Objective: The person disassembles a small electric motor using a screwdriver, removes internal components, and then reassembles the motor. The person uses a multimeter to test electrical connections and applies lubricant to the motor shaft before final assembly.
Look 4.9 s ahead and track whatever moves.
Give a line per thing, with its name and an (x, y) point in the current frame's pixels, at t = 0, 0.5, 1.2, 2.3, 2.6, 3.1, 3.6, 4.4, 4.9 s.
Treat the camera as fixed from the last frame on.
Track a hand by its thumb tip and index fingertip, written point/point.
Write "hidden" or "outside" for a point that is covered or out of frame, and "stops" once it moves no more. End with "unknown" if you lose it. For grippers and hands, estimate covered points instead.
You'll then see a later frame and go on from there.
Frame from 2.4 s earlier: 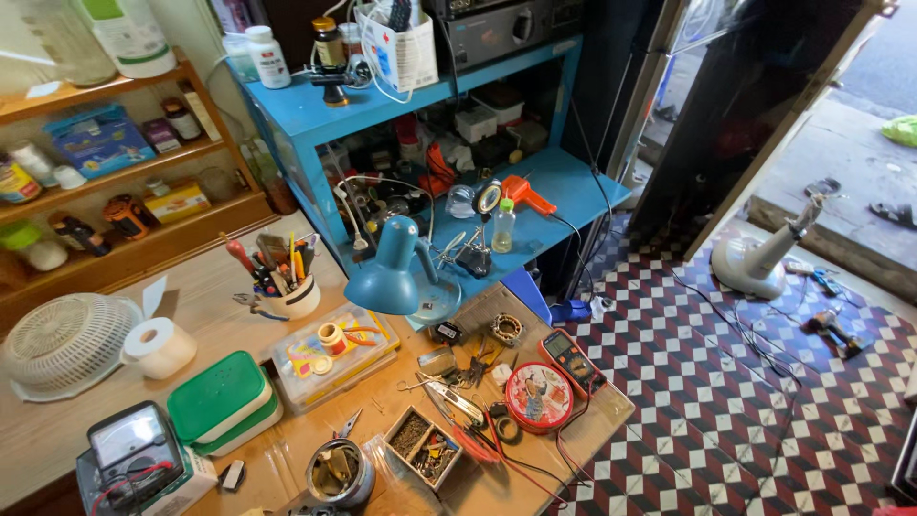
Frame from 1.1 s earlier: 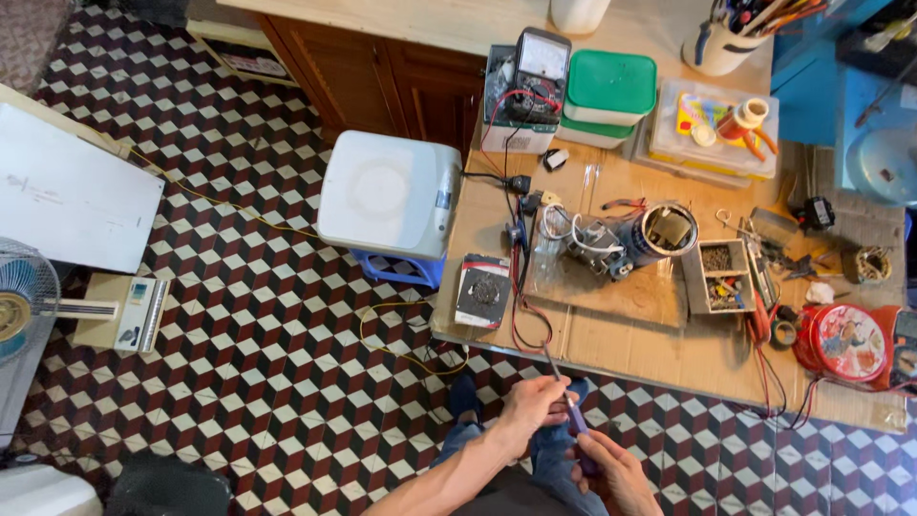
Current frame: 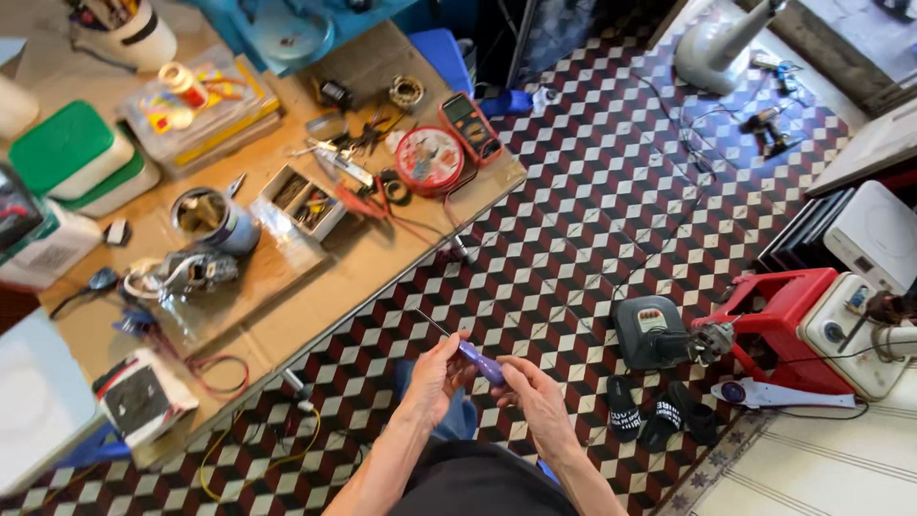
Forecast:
purple-handled screwdriver: (470, 353) (556, 225) (537, 144) (636, 128) (690, 167) (687, 142) (673, 166) (573, 171) (540, 177)
ring-shaped motor stator with copper windings: (405, 93) (405, 93) (405, 93) (405, 93) (405, 93) (405, 93) (405, 93) (405, 93) (379, 138)
left hand: (453, 334)/(466, 333) (536, 214)/(543, 214) (522, 133)/(525, 133) (669, 165)/(651, 170) (708, 172)/(685, 178) (690, 144)/(683, 150) (664, 166)/(652, 174) (550, 175)/(550, 178) (525, 173)/(524, 191)
right hand: (508, 366)/(496, 356) (588, 235)/(584, 226) (596, 87)/(587, 100) (624, 110)/(607, 128) (686, 140)/(667, 165) (691, 122)/(668, 148) (665, 123)/(636, 139) (423, 134)/(398, 119) (395, 143)/(363, 129)

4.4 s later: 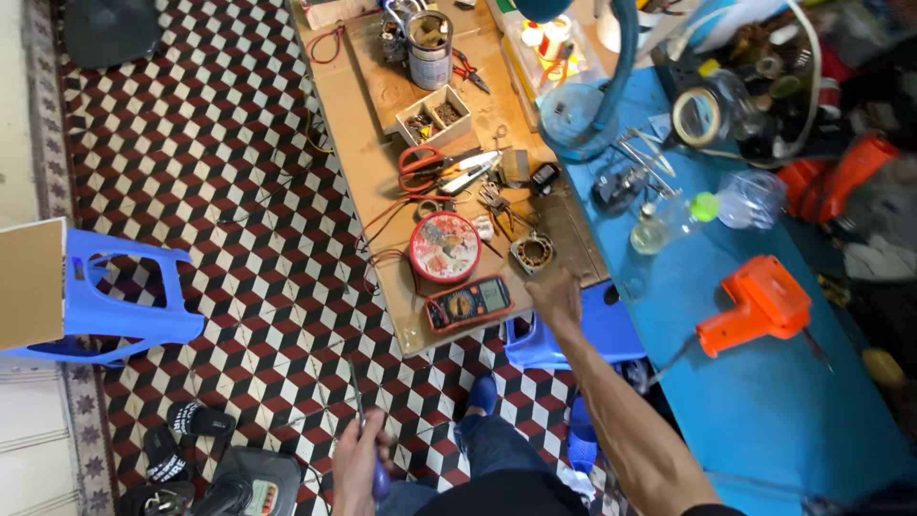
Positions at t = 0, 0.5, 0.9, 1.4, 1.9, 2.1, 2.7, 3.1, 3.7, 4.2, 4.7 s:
purple-handled screwdriver: (371, 451) (415, 417) (412, 370) (415, 306) (575, 313) (591, 328) (542, 298) (478, 239) (341, 155) (354, 53) (402, 24)
ring-shaped motor stator with copper windings: (532, 252) (548, 243) (482, 238) (491, 260) (513, 234) stops
orange soldering gun: (759, 304) (759, 304) (759, 304) (759, 304) (759, 304) (791, 311) (916, 310) (916, 310) hidden hidden hidden
left hand: (379, 413)/(385, 417) (425, 397)/(413, 391) (419, 351)/(415, 345) (429, 297)/(429, 289) (580, 307)/(583, 300) (600, 320)/(599, 317) (545, 280)/(546, 288) (465, 229)/(480, 235) (342, 148)/(350, 151) outside/(372, 4) outside/(434, 9)
right hand: (529, 286)/(560, 265) (539, 258)/(570, 227) (475, 247)/(499, 218) (504, 269)/(544, 238) (776, 336)/(825, 358) (768, 327)/(822, 345) (740, 320)/(763, 316) (504, 245)/(491, 242) (382, 129)/(374, 139) (367, 51)/(355, 64) outside/(402, 12)

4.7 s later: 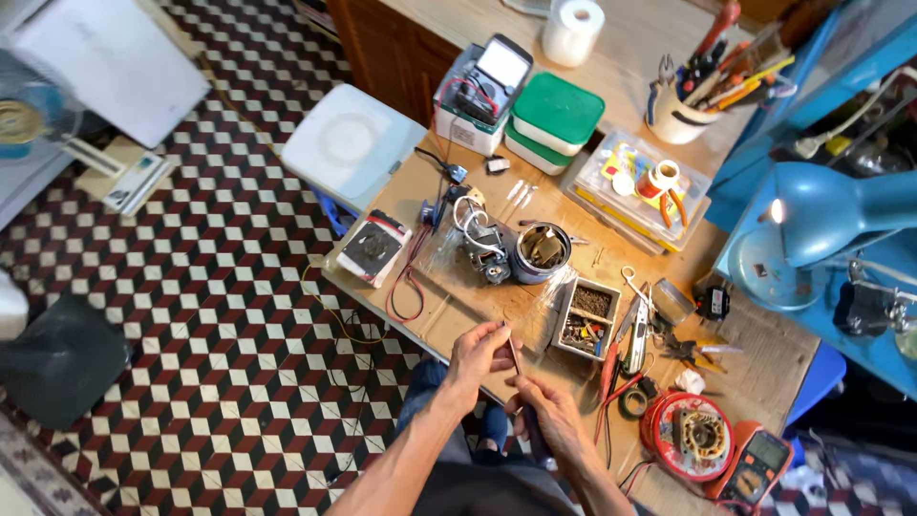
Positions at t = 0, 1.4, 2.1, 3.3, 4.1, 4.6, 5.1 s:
purple-handled screwdriver: (524, 398) (588, 310) (592, 323) (639, 192) (604, 224) (594, 208) (576, 192)
small electric motor with white wires: (484, 247) (516, 230) (540, 247) (556, 250) (554, 245) (554, 245) (560, 227)
left hand: (502, 329)/(505, 329) (508, 187)/(535, 211) (534, 211)/(562, 243) (518, 248)/(511, 269) (538, 254)/(533, 246) (538, 254)/(535, 245) (565, 232)/(571, 222)
right hand: (522, 381)/(508, 382) (586, 309)/(592, 304) (594, 324)/(596, 319) (642, 195)/(669, 190) (608, 216)/(624, 216) (601, 199)/(623, 213) (584, 186)/(586, 171)

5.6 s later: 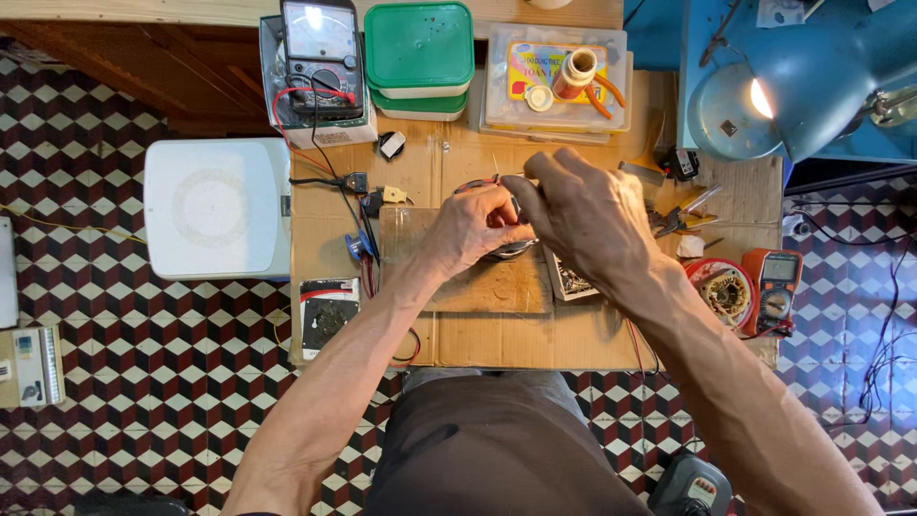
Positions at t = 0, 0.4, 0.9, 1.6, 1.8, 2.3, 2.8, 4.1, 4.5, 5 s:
purple-handled screwdriver: (517, 211) (515, 207) (515, 217) (515, 231) (534, 221) (536, 226) (600, 234) (593, 231) (588, 223) (579, 225)
small electric motor with white wires: (509, 236) (512, 232) (507, 236) (501, 216) (506, 219) (506, 220) (505, 221) stops
left hand: (531, 233)/(508, 222) (525, 231)/(502, 219) (524, 236)/(509, 222) (501, 252)/(484, 243) (499, 253)/(486, 245) (498, 254)/(488, 246) (496, 251)/(485, 247) (493, 252)/(482, 248) (491, 253)/(486, 248) (491, 253)/(487, 242)
right hand: (513, 184)/(528, 180) (509, 180)/(529, 169) (510, 191)/(506, 169) (528, 196)/(529, 178) (535, 211)/(545, 184) (531, 224)/(531, 193) (616, 224)/(633, 200) (599, 226)/(616, 201) (593, 219)/(608, 198) (584, 226)/(593, 203)

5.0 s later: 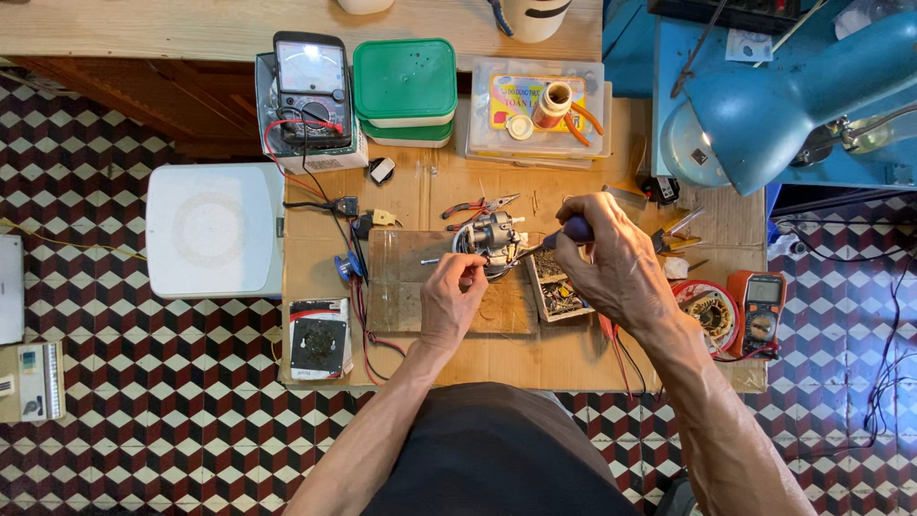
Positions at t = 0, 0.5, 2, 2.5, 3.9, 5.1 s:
purple-handled screwdriver: (559, 238) (553, 234) (555, 219) hidden (413, 275) (452, 233)
small electric motor with white wires: (489, 241) (488, 241) (514, 243) (512, 248) (487, 244) (492, 246)
left hand: (481, 270)/(477, 260) (482, 268)/(474, 263) (542, 246)/(529, 229) (530, 244)/(526, 236) (438, 294)/(431, 302) (483, 275)/(476, 267)
right hand: (563, 238)/(571, 217) (546, 222)/(567, 211) (543, 222)/(552, 216) (551, 221)/(549, 196) (520, 262)/(525, 262) (522, 266)/(525, 259)

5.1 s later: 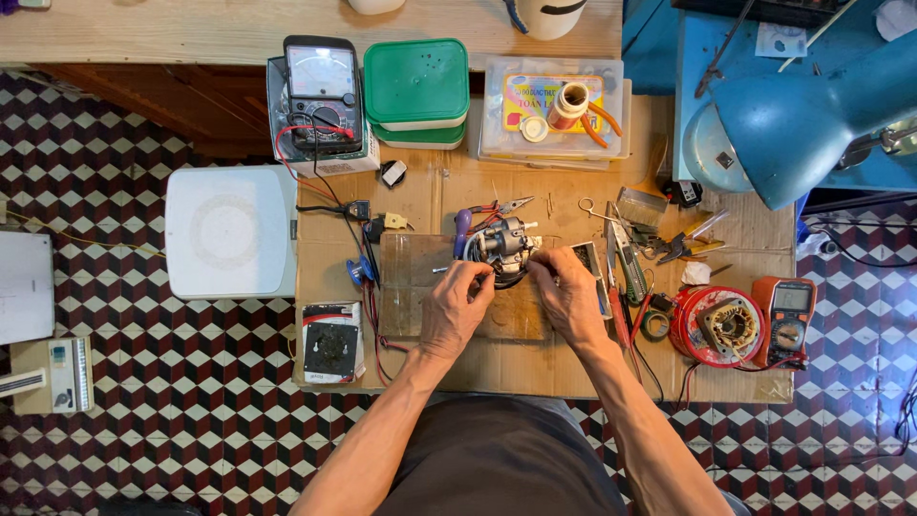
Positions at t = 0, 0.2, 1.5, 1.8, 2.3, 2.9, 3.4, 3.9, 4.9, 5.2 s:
purple-handled screwdriver: (460, 236) (460, 236) (460, 236) (460, 236) (460, 236) (460, 236) (460, 236) (450, 235) (526, 226) (505, 235)
left hand: (491, 278)/(484, 271) (493, 280)/(486, 274) (491, 272)/(481, 264) (492, 279)/(488, 268) (448, 266)/(447, 259) (491, 295)/(465, 227) (504, 287)/(466, 242) (449, 253)/(438, 250) (468, 275)/(459, 280) (477, 278)/(471, 284)
right hand: (531, 268)/(535, 261) (534, 267)/(537, 258) (530, 262)/(537, 254) (534, 262)/(538, 253) (537, 261)/(543, 248) (487, 279)/(495, 270) (491, 269)/(501, 269) (480, 319)/(490, 314) (507, 210)/(542, 192) (484, 218)/(513, 206)

